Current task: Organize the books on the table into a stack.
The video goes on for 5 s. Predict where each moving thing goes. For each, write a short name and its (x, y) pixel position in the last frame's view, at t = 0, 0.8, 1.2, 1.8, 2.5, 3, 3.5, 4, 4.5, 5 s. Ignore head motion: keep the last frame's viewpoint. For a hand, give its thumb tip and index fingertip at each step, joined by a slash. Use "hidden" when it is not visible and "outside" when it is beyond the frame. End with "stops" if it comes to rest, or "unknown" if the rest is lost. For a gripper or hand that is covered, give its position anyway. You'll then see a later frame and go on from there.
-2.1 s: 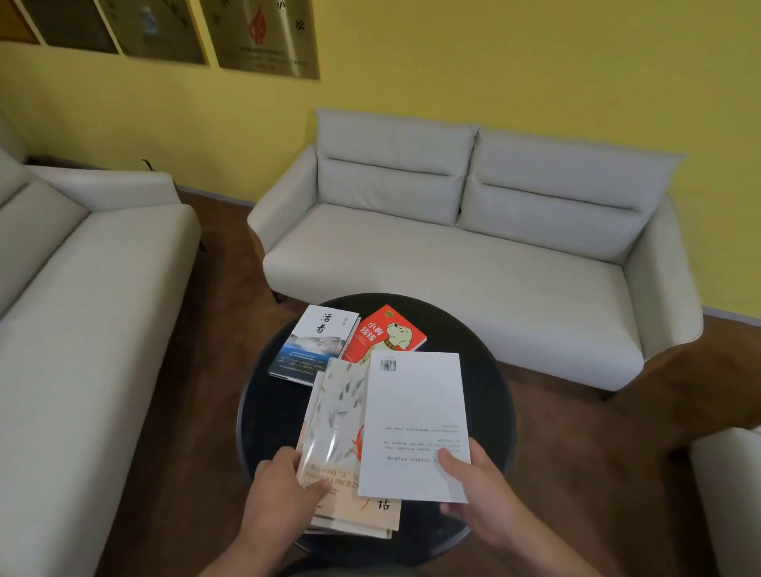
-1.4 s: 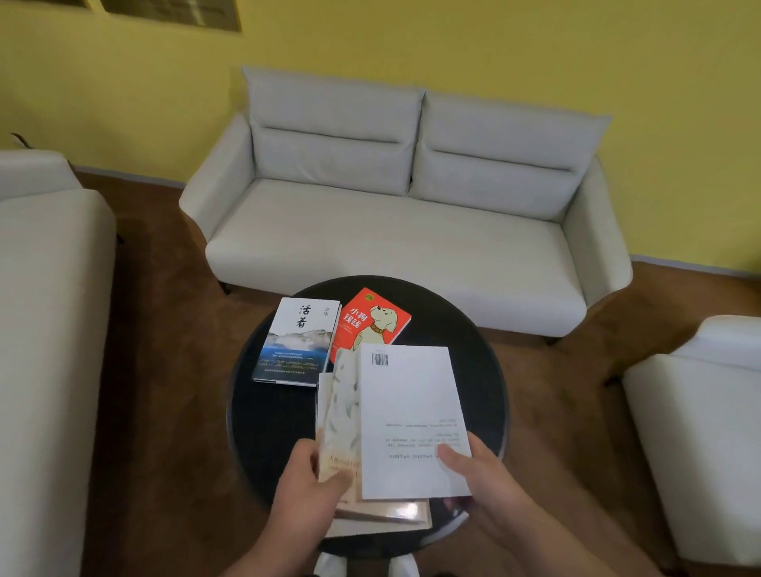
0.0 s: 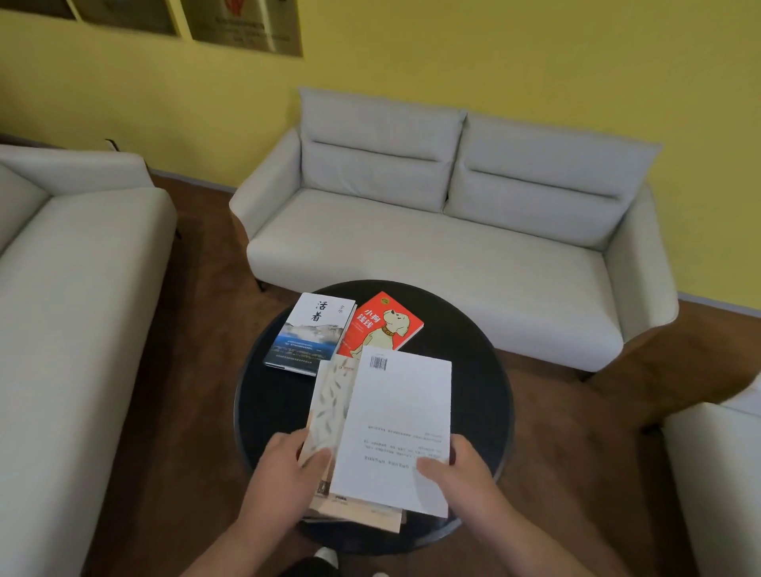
white book with barcode: (395, 428) (357, 443) (358, 442) (360, 427) (355, 425) (356, 492) stops
beige patterned book: (329, 422) (383, 531) (381, 527) (369, 525) (331, 518) hidden hidden hidden hidden hidden
white and blue book: (310, 333) (310, 333) (310, 333) (310, 333) (310, 333) (310, 333) (313, 333) (337, 330) (353, 325) (356, 323)
red book with cartoon dog: (380, 327) (380, 327) (380, 327) (380, 327) (380, 327) (380, 327) (379, 332) (410, 346) (448, 377) (454, 374)
left hand: (328, 444)/(322, 433) (332, 399)/(339, 385) (337, 398)/(335, 375) (318, 523)/(320, 444) (324, 459)/(331, 452) (285, 362)/(284, 373) (304, 351)/(280, 345) (324, 337)/(313, 338) (344, 336)/(333, 336) (347, 333)/(336, 331)
right hand: (417, 452)/(425, 438) (385, 425)/(389, 403) (383, 413)/(385, 390) (376, 524)/(396, 439) (365, 468)/(372, 442) (400, 350)/(400, 349) (372, 362)/(369, 340) (405, 373)/(409, 358) (447, 379)/(479, 404) (465, 377)/(469, 386)

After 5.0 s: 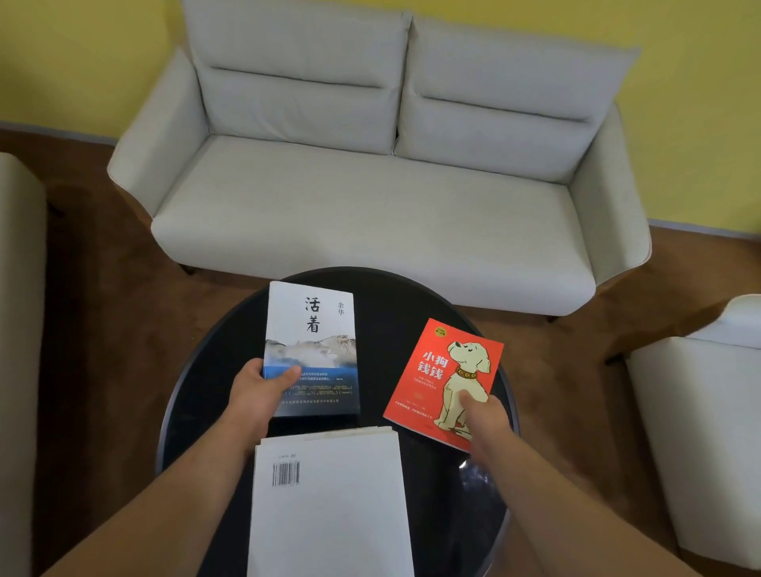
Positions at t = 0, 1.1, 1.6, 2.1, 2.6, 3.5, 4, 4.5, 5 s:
white book with barcode: (329, 508) (329, 508) (329, 508) (329, 508) (329, 508) (329, 508) (268, 543) hidden hidden
white and blue book: (312, 350) (313, 573) outside outside outside outside (258, 532) hidden hidden
red book with cartoon dog: (445, 384) (436, 481) (412, 552) (471, 538) (487, 540) outside outside outside outside
left hand: (301, 367)/(286, 364) outside outside outside/(286, 537) outside/(265, 551) outside/(273, 525) (287, 575)/(285, 533) (282, 568)/(267, 526) outside/(299, 576)
right hand: (460, 392)/(464, 398) (480, 487)/(461, 483) (455, 559)/(441, 537) (514, 533)/(495, 503) (519, 512)/(493, 482) outside/(412, 533) (403, 548)/(385, 522) (371, 540)/(366, 504) outside/(366, 538)

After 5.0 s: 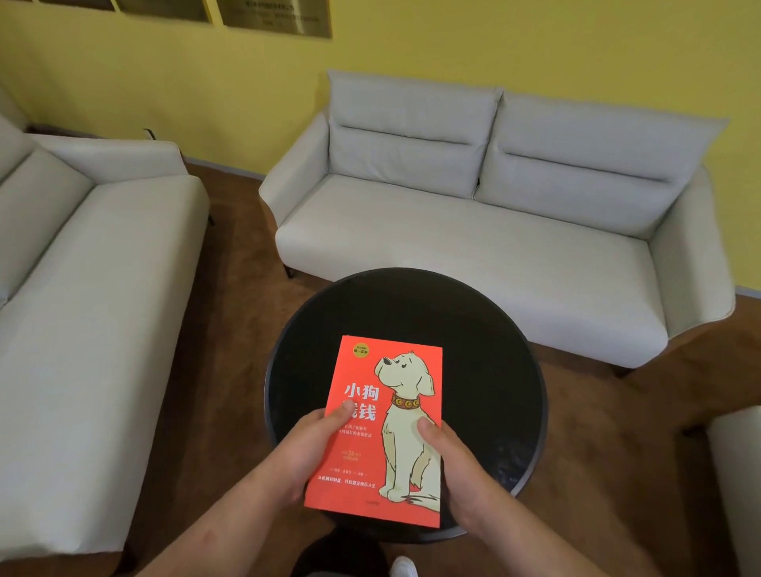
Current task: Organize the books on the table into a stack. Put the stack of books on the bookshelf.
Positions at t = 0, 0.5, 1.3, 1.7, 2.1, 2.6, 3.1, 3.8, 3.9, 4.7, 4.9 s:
red book with cartoon dog: (380, 429) (413, 426) (421, 420) (296, 563) outside outside outside outside outside outside outside
left hand: (356, 405)/(360, 418) (379, 411)/(372, 409) (391, 397)/(383, 406) (259, 574)/outside outside unknown
right hand: (411, 422)/(405, 419) (431, 418)/(412, 429) (446, 402)/(432, 414) (311, 517)/(299, 515) outside outside outside outside outside outside outside

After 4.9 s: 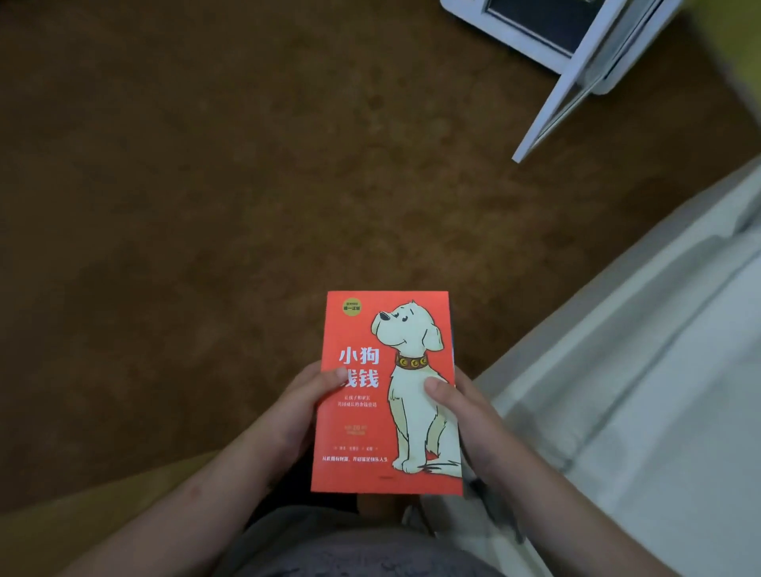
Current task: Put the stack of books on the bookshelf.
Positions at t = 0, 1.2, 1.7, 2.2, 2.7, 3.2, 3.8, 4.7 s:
red book with cartoon dog: (388, 390) (92, 160) outside outside outside outside outside outside
left hand: (352, 371)/(355, 370) (36, 155)/(88, 200) outside outside outside outside outside outside
right hand: (422, 382)/(416, 366) (82, 121)/(100, 142) outside outside outside outside outside outside

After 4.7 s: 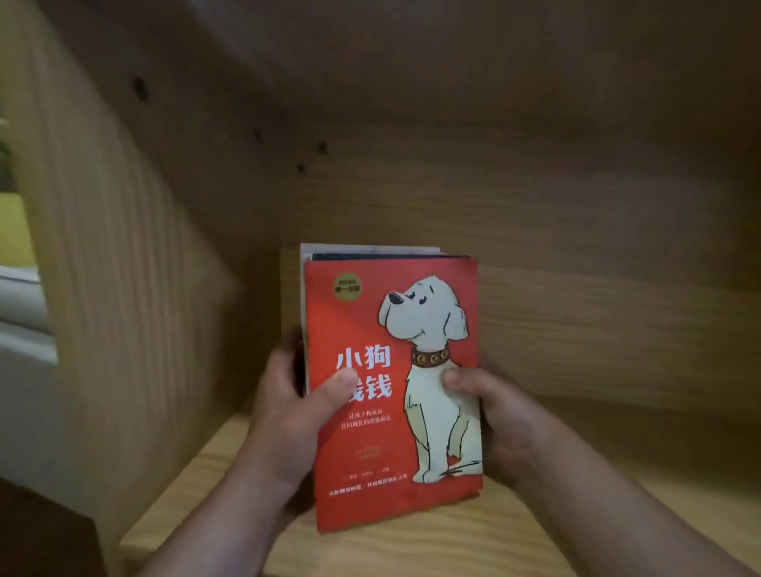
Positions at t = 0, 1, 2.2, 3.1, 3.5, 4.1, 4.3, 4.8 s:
white book with barcode: (369, 250) (279, 370) (292, 350) (293, 349) (291, 333) (290, 343) (286, 353) (289, 344)
beige patterned book: hidden (259, 335) (277, 310) (279, 300) (277, 295) (274, 308) (273, 316) (275, 318)
white and blue book: (380, 256) (298, 371) (311, 357) (311, 350) (309, 346) (308, 350) (305, 357) (309, 348)
red book with cartoon dog: (395, 388) (339, 382) (329, 365) (330, 354) (330, 353) (328, 353) (329, 358) (333, 353)
left hand: (358, 386)/(333, 341) (346, 408)/(227, 325) (310, 437)/(289, 343) (290, 404)/(274, 319) (296, 403)/(284, 322) (298, 401)/(286, 326) (286, 402)/(278, 342) (284, 403)/(270, 331)
right hand: (426, 403)/(406, 354) (338, 430)/(356, 395) (315, 384)/(322, 313) (301, 391)/(339, 297) (300, 391)/(340, 297) (315, 392)/(340, 306) (351, 405)/(359, 324) (300, 390)/(336, 289)

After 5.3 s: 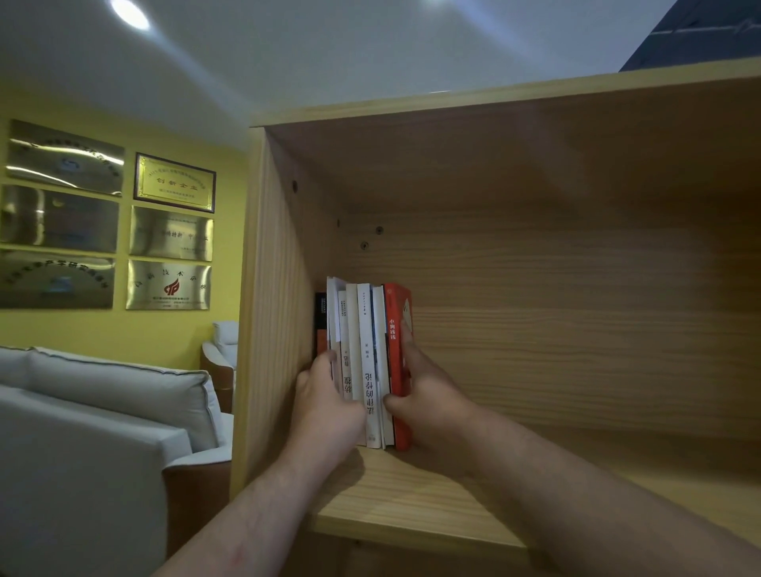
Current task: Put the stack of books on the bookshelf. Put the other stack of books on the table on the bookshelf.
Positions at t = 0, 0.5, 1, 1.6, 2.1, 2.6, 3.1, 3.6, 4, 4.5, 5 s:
white and blue book: (382, 363) (385, 363) (384, 348) (384, 348) (384, 348) (384, 348) hidden hidden hidden hidden hidden
red book with cartoon dog: (398, 363) (403, 364) (399, 343) (399, 343) (399, 343) (399, 343) hidden hidden hidden hidden hidden
left hand: (351, 402)/(331, 341) (369, 390)/(346, 353) (370, 441)/(365, 431) outside unknown
right hand: (380, 399)/(398, 309) (396, 390)/(406, 325) (437, 454)/(433, 449) outside unknown

